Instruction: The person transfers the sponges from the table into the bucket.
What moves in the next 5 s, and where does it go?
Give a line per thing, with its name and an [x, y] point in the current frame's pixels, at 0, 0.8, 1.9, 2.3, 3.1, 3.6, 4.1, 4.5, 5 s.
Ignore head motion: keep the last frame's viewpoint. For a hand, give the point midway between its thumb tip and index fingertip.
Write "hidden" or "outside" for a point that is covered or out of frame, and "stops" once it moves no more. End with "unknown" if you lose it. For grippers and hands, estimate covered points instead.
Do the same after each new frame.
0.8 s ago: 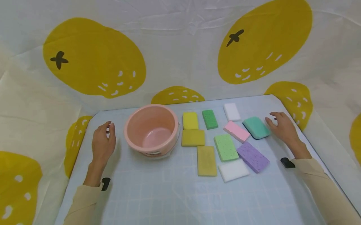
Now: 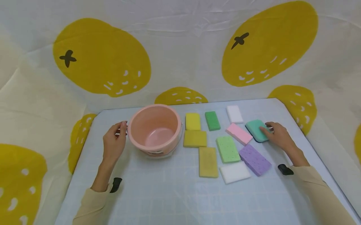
teal rounded sponge: [258, 131] [258, 131] [253, 119] [245, 115] [225, 107] [208, 106] [187, 104] [169, 108] [156, 118]
right hand: [265, 127] [264, 127] [262, 116] [254, 111] [233, 102] [215, 101] [193, 98] [174, 103] [160, 111]

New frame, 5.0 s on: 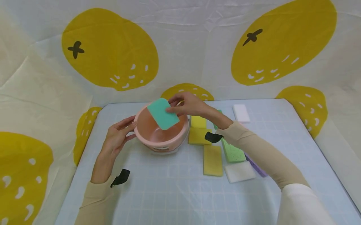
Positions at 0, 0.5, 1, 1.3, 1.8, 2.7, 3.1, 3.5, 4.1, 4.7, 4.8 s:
teal rounded sponge: [163, 114] [158, 126] [158, 134] [161, 137] [161, 138] [165, 138] stops
right hand: [167, 108] [158, 120] [157, 130] [158, 135] [161, 138] [159, 120] [165, 113] [174, 108] [191, 105] [209, 107] [212, 108]

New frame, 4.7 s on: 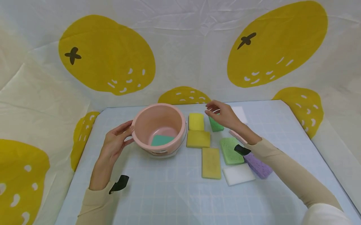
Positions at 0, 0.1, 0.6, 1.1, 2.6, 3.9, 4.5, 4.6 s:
pink sponge: [240, 137] [240, 137] [240, 137] [240, 137] [240, 136] [230, 118] [214, 111] [210, 109]
right hand: [206, 110] [209, 111] [223, 116] [236, 121] [244, 134] [237, 116] [222, 109] [217, 108]

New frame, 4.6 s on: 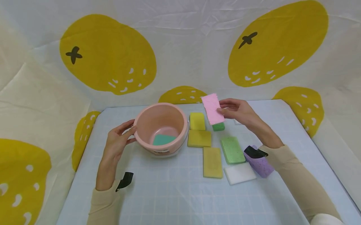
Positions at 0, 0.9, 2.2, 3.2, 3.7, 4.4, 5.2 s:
pink sponge: [213, 109] [178, 109] [160, 137] stops
right hand: [219, 108] [182, 107] [157, 134] [159, 137] [158, 126] [173, 107] [197, 104]

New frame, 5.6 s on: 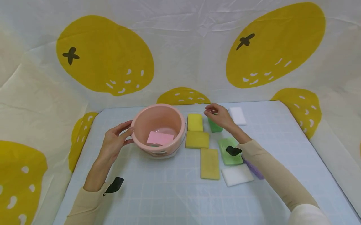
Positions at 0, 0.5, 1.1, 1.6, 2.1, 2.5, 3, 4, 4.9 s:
dark green sponge: [215, 124] [215, 124] [214, 122] [214, 122] [213, 122] [212, 121] [211, 115] [196, 102] [172, 105]
right hand: [205, 111] [213, 115] [215, 119] [216, 120] [216, 118] [216, 117] [214, 111] [200, 97] [175, 100]

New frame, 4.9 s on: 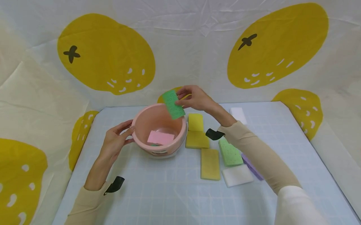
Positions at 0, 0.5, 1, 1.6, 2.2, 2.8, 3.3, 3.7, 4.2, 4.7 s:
dark green sponge: [174, 104] [164, 113] [161, 119] [162, 125] [163, 129] [167, 131] stops
right hand: [176, 100] [164, 108] [159, 114] [158, 122] [159, 127] [161, 128] [159, 122] [164, 114] [177, 107] [188, 105]

